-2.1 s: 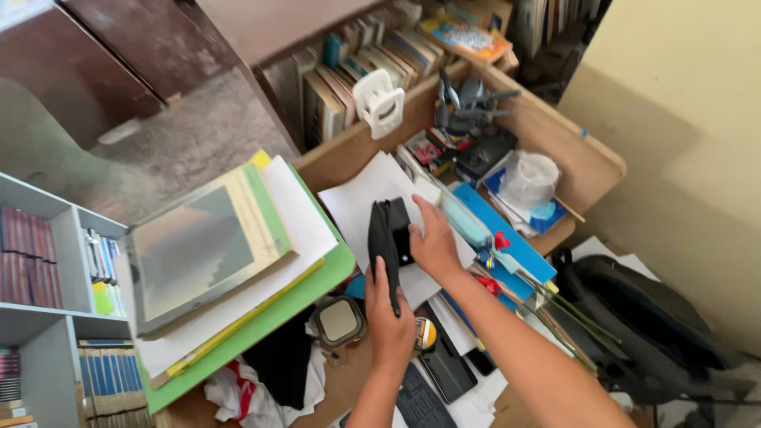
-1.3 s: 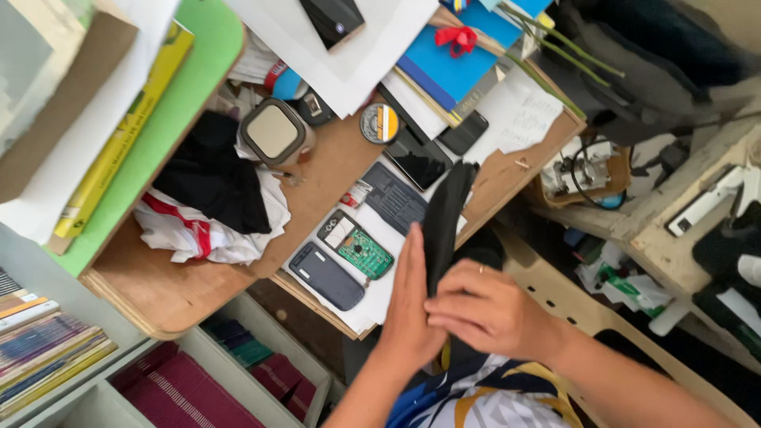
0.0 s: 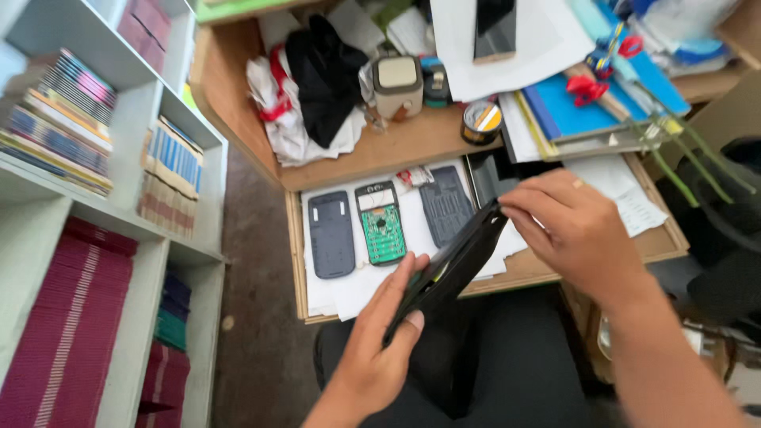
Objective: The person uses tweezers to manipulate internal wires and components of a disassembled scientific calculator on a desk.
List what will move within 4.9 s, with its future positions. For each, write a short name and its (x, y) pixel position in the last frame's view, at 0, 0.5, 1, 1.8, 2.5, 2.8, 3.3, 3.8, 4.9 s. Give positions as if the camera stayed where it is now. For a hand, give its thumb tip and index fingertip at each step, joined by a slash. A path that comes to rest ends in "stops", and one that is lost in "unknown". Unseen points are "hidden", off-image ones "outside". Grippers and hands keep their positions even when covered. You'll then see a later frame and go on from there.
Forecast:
black zippered tool pouch: (449, 269) (450, 243) (437, 275) (433, 282) (430, 276) (432, 275) (437, 267) stops
yellow T-7000 glue tube: hidden hidden (426, 267) (422, 268) (419, 269) (421, 274) (424, 272) (458, 257) (450, 258)
left hand: (415, 316)/(413, 256) (465, 311)/(450, 258) (428, 277)/(427, 249) (436, 301)/(411, 271) (425, 291)/(394, 251) (424, 292)/(399, 250) (432, 305)/(394, 252) (438, 324)/(402, 254) (444, 324)/(411, 262)
right hand: (508, 206)/(505, 200) (472, 252)/(466, 225) (476, 259)/(464, 239) (457, 270)/(460, 228) (469, 296)/(455, 258) (479, 288)/(462, 255) (462, 300)/(452, 287) (487, 279)/(474, 256) (475, 306)/(483, 312)

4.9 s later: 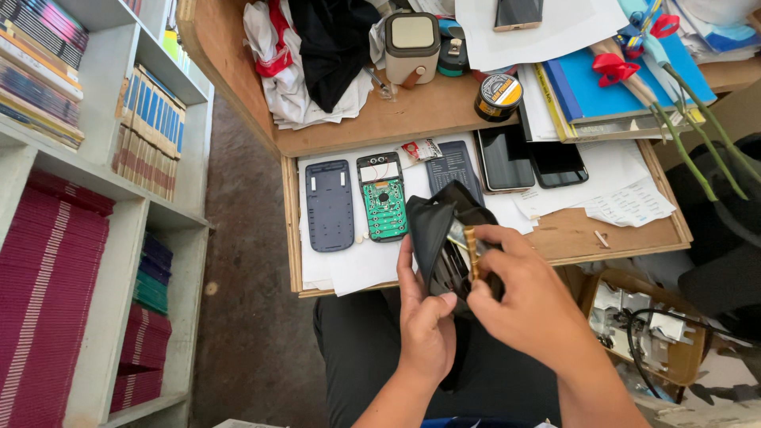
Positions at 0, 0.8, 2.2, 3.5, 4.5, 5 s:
black zippered tool pouch: (447, 246) (450, 232) (447, 264) (467, 264) (458, 258) (457, 258)
gold precision screwdriver: (472, 254) (516, 222) (490, 248) (498, 246) (491, 243) (479, 262)
yellow T-7000 glue tube: (458, 235) (469, 218) (438, 272) (458, 272) (450, 269) (450, 271)
left hand: (448, 302)/(414, 237) (450, 288)/(406, 225) (448, 271)/(436, 251) (477, 286)/(464, 247) (463, 286)/(452, 249) (477, 281)/(452, 240)
right hand: (481, 286)/(489, 292) (508, 245)/(495, 235) (491, 256)/(476, 236) (508, 259)/(491, 224) (493, 246)/(482, 237) (483, 271)/(461, 256)

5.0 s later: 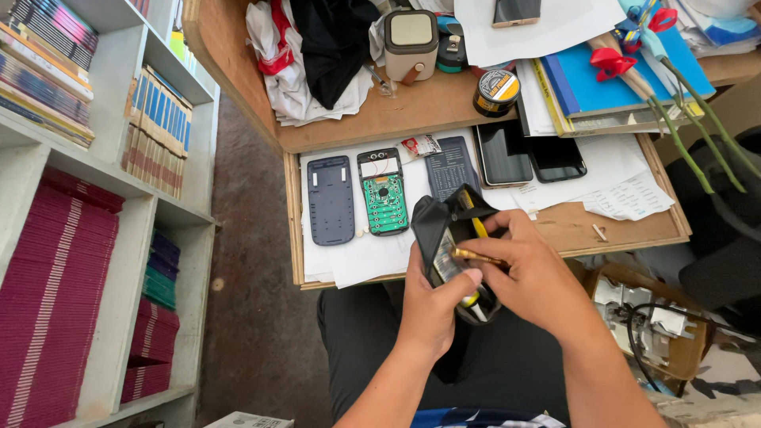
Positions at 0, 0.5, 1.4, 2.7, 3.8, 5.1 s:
black zippered tool pouch: (457, 252) (455, 260) (469, 247) (462, 243) (460, 234) (472, 241)
gold precision screwdriver: (478, 256) (497, 239) (503, 239) (478, 261) (461, 275) (482, 245)
yellow T-7000 glue tube: (449, 264) (443, 267) (460, 261) (472, 229) (482, 235) (490, 224)
left hand: (476, 274)/(451, 234) (463, 272)/(449, 242) (469, 282)/(459, 232) (460, 302)/(450, 238) (462, 315)/(445, 233) (454, 287)/(450, 226)
right hand: (483, 264)/(461, 250) (495, 247)/(482, 239) (489, 244)/(482, 231) (475, 285)/(477, 255) (470, 283)/(476, 279) (487, 259)/(479, 247)

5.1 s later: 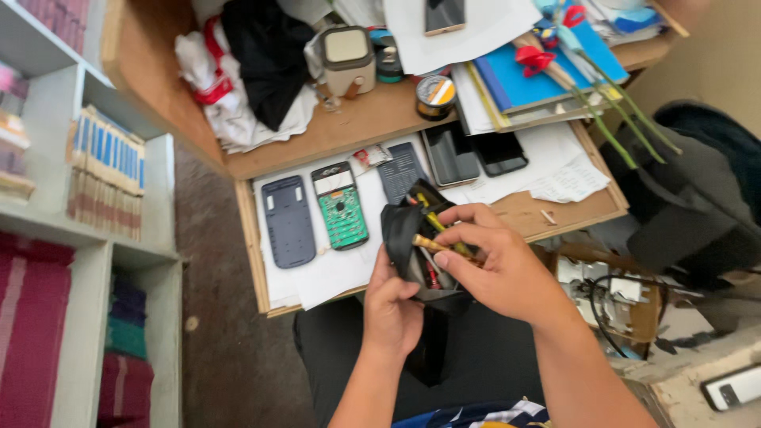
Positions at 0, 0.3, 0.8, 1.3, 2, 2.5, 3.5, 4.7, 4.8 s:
black zippered tool pouch: (426, 244) (435, 251) (426, 273) (414, 266) (351, 288) (361, 285) (370, 272) (421, 279) (422, 285)
gold precision screwdriver: (433, 246) (445, 238) (614, 185) (540, 203) (443, 201) (440, 193) (438, 197) (436, 209) (436, 209)
yellow T-7000 glue tube: (438, 225) (439, 222) (439, 279) (427, 273) (364, 292) (373, 288) (386, 278) (427, 286) (430, 287)
left hand: (415, 291)/(406, 231) (419, 286)/(414, 226) (398, 303)/(400, 242) (385, 297)/(386, 242) (324, 323)/(319, 270) (332, 318)/(331, 263) (342, 311)/(343, 253) (330, 297)/(368, 260) (316, 296)/(364, 255)
right hand: (440, 260)/(430, 249) (458, 252)/(448, 244) (619, 193)/(613, 176) (542, 208)/(536, 203) (462, 218)/(439, 209) (457, 217)/(436, 200) (462, 229)/(436, 204) (455, 306)/(469, 264) (450, 315)/(461, 277)

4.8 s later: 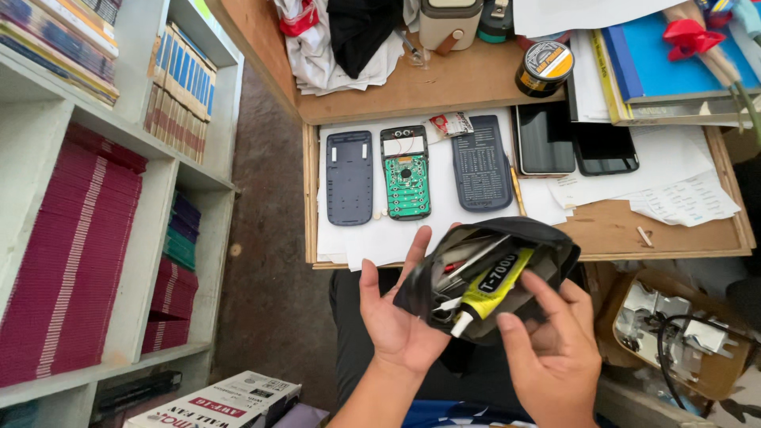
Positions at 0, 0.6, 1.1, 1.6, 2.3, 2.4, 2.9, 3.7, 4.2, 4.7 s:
black zippered tool pouch: (485, 277) (458, 288) (462, 279) (470, 287) (452, 285) (452, 287) (458, 290) (465, 298) (460, 292) (461, 292)
yellow T-7000 glue tube: (493, 282) (474, 301) (479, 276) (515, 282) (440, 294) (445, 309) (462, 314) stops
left hand: (369, 261)/(427, 230) (375, 260)/(455, 252) (469, 313)/(457, 272) (444, 322)/(447, 283) (457, 277)/(451, 251) (455, 278)/(449, 255) (457, 296)/(453, 271) (457, 287)/(448, 268) (455, 286)/(449, 260) (460, 301)/(462, 256)
right hand: (508, 316)/(532, 280) (500, 305)/(496, 287) (497, 300)/(498, 282) (526, 285)/(529, 282) (461, 329)/(451, 286) (469, 330)/(451, 295) (488, 295)/(491, 283) (508, 276)/(487, 261) (490, 291)/(484, 285) (487, 302)/(476, 297)

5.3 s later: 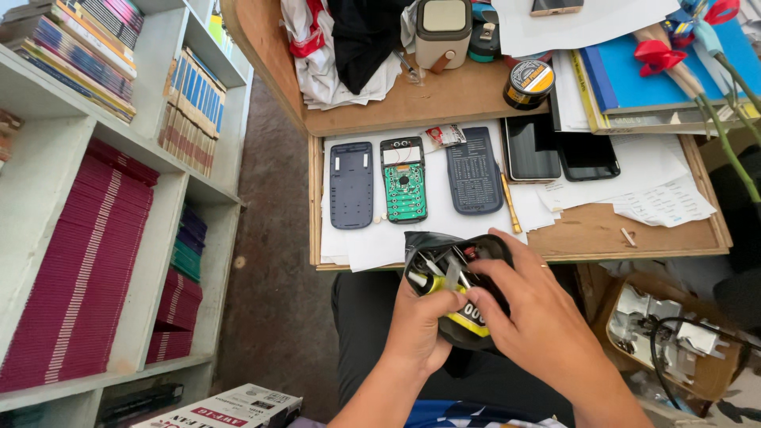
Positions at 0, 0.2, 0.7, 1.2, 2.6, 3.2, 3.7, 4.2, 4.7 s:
yellow T-7000 glue tube: (461, 307) (468, 309) (455, 304) (458, 315) (453, 303) (443, 306) (456, 315) (457, 312) (459, 320)
left hand: (465, 300)/(460, 265) (476, 297)/(459, 266) (436, 289)/(453, 268) (448, 304)/(449, 273) (422, 268)/(446, 255) (452, 275)/(451, 252) (449, 296)/(444, 270) (443, 314)/(449, 273) (453, 302)/(449, 270)
right hand: (477, 294)/(473, 271) (480, 265)/(471, 255) (471, 301)/(467, 293) (447, 269)/(465, 273) (479, 296)/(481, 288) (464, 304)/(461, 288) (508, 281)/(489, 261) (499, 283)/(465, 259) (486, 286)/(478, 254)

